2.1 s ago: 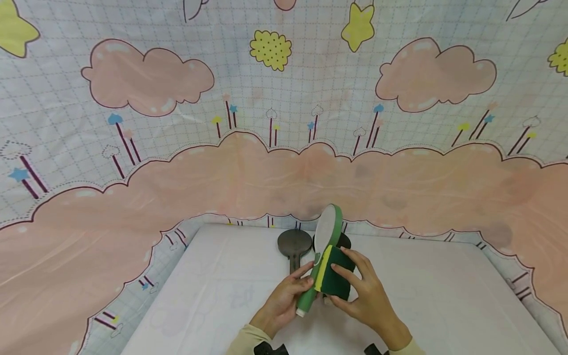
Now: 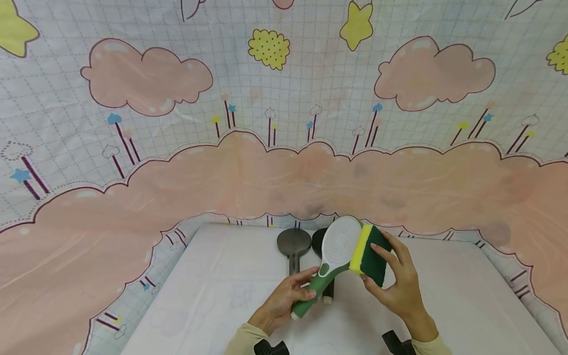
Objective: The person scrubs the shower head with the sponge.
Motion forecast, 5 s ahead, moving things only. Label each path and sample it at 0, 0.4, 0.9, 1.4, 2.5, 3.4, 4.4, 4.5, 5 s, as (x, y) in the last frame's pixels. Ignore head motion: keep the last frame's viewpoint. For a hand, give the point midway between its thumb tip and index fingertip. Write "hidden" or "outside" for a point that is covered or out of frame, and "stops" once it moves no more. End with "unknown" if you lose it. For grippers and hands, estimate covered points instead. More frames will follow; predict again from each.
yellow and green sponge: (371, 254) (378, 251) (375, 252) (382, 252) (384, 252) (382, 252) (380, 252) (379, 252) (371, 252)
right hand: (362, 260) (369, 256) (368, 257) (376, 253) (381, 247) (378, 246) (372, 248) (371, 249) (362, 254)

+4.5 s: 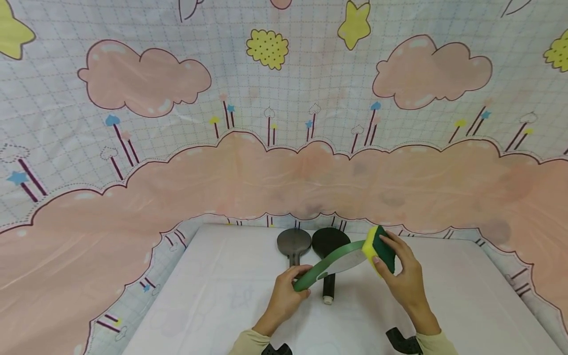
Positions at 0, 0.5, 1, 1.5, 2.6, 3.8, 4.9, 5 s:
yellow and green sponge: (379, 250) (371, 251) (377, 250) (377, 248) (371, 250) (364, 252) (345, 259) (344, 260)
right hand: (371, 247) (362, 253) (368, 250) (367, 250) (358, 254) (351, 256) (334, 265) (333, 266)

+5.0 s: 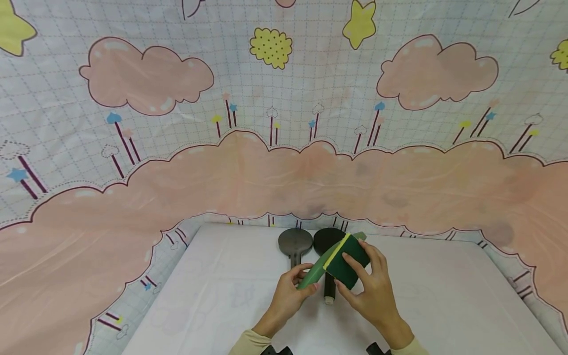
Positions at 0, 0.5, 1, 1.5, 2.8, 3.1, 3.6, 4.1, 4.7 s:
green shower head: (324, 261) (333, 260) (328, 261) (325, 267) (336, 267) (338, 267) (334, 267) (332, 260) (335, 254)
yellow and green sponge: (346, 261) (373, 249) (356, 256) (350, 259) (373, 246) (375, 244) (360, 251) (355, 256) (359, 253)
left hand: (311, 274) (312, 276) (311, 274) (312, 275) (319, 277) (321, 277) (321, 272) (320, 266) (319, 265)
right hand: (335, 268) (360, 255) (344, 263) (339, 266) (363, 250) (366, 247) (348, 257) (343, 266) (347, 261)

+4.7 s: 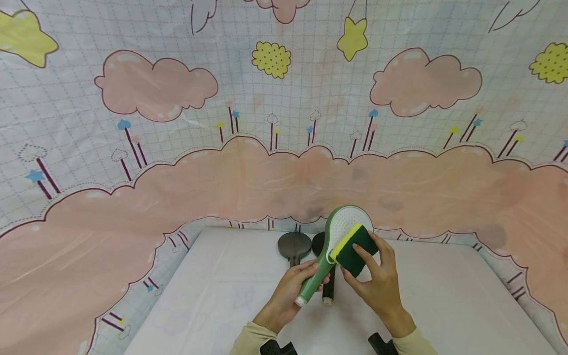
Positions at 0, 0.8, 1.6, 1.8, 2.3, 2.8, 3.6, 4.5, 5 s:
green shower head: (331, 251) (332, 242) (325, 240) (325, 241) (323, 243) (319, 242) (326, 245) stops
yellow and green sponge: (353, 249) (339, 260) (326, 273) (325, 275) (323, 283) (324, 284) (332, 276) (331, 277) (337, 268)
left hand: (316, 262) (313, 259) (306, 253) (305, 254) (303, 253) (306, 257) stops
right hand: (343, 257) (329, 268) (316, 283) (314, 285) (312, 294) (314, 294) (320, 286) (321, 287) (326, 278)

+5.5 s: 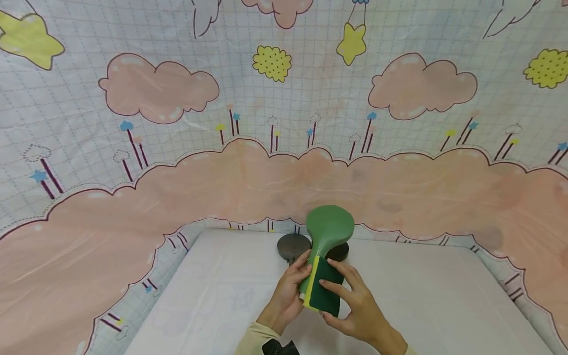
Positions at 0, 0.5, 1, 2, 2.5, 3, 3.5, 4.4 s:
green shower head: (323, 246) (323, 247) (324, 246) (328, 248) (326, 248) (340, 251) (353, 255) (369, 262)
yellow and green sponge: (323, 285) (322, 284) (335, 271) (332, 281) (338, 286) (379, 272) (402, 275) (410, 280)
left hand: (307, 256) (305, 257) (310, 262) (313, 264) (314, 262) (330, 265) (346, 268) (364, 271)
right hand: (312, 296) (312, 295) (325, 280) (322, 291) (328, 298) (369, 280) (391, 283) (400, 287)

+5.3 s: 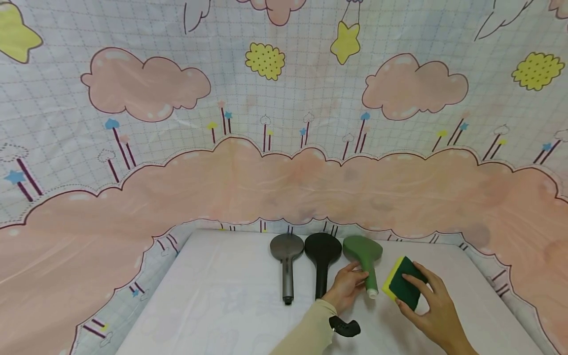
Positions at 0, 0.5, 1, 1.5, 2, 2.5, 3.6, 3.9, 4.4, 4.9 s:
yellow and green sponge: (405, 282) (404, 283) (403, 283) (402, 282) (392, 278) (379, 273) (365, 270) (365, 269) (363, 269) (359, 266)
left hand: (359, 266) (355, 269) (354, 272) (352, 273) (336, 274) (315, 270) (314, 275) (320, 279) (318, 280) (313, 276)
right hand: (393, 289) (393, 290) (391, 291) (390, 290) (382, 283) (369, 278) (355, 274) (356, 274) (354, 272) (351, 270)

